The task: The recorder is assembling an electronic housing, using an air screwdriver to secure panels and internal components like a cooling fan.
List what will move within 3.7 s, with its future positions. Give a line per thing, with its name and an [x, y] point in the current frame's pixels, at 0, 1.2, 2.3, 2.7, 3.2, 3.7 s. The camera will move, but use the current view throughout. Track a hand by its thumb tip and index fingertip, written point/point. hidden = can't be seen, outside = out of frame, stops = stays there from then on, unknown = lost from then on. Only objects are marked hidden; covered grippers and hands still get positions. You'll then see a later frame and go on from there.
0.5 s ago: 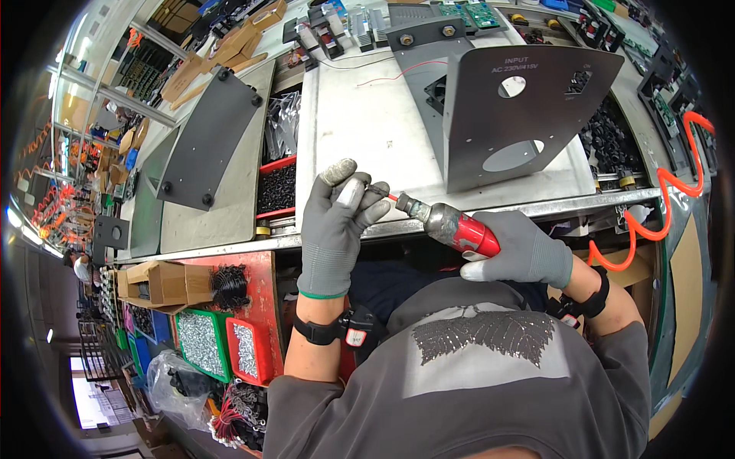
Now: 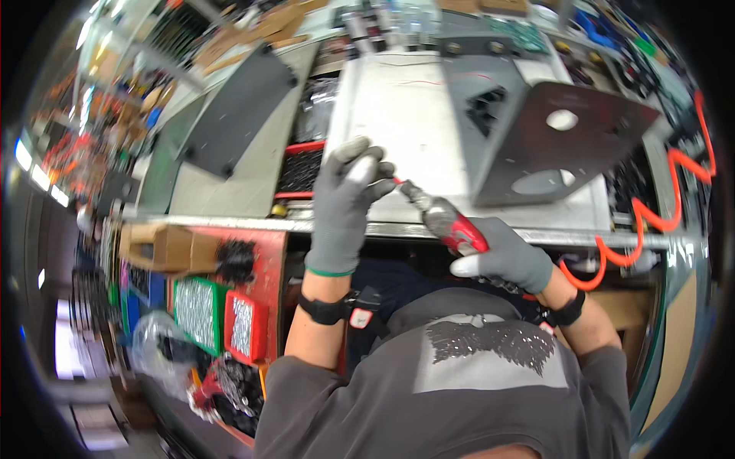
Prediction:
red and silver air screwdriver: [448, 223] [513, 242] [578, 258] [579, 254] [607, 250] [605, 258]
small black screw: hidden [450, 176] [554, 161] [557, 163] hidden hidden
orange coiled air hose: [655, 218] [647, 254] [683, 309] [685, 291] hidden hidden
left hand: [368, 160]/[366, 141] [244, 247]/[210, 209] [527, 184]/[536, 169] [525, 180]/[537, 163] [514, 192]/[506, 162] [484, 99]/[483, 96]
right hand: [460, 268]/[457, 251] [515, 296]/[508, 253] [567, 306]/[572, 296] [576, 296]/[567, 299] [599, 297]/[602, 290] [596, 302]/[598, 288]

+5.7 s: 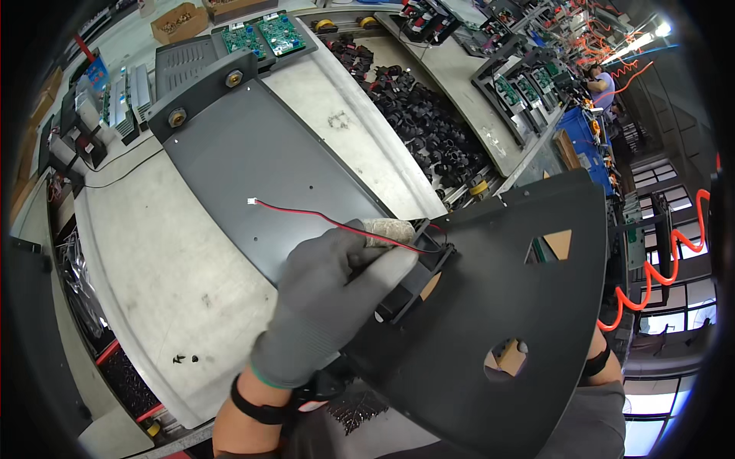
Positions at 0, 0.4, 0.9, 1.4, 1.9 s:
red and silver air screwdriver: hidden [523, 309] [500, 303] [445, 338] [311, 382]
round black wire fan grille: hidden hidden [425, 283] [422, 298] [422, 298]
orange coiled air hose: [660, 273] [669, 271] [651, 273] [580, 312] [470, 112]
left hand: [408, 277]/[386, 249] [405, 327]/[397, 290] [374, 315]/[365, 292] [176, 374]/[148, 353] [179, 358]/[164, 334]
right hand: [521, 350]/[508, 318] [525, 352]/[516, 335] [513, 349]/[505, 337] [470, 372]/[463, 338] [359, 407]/[330, 374]

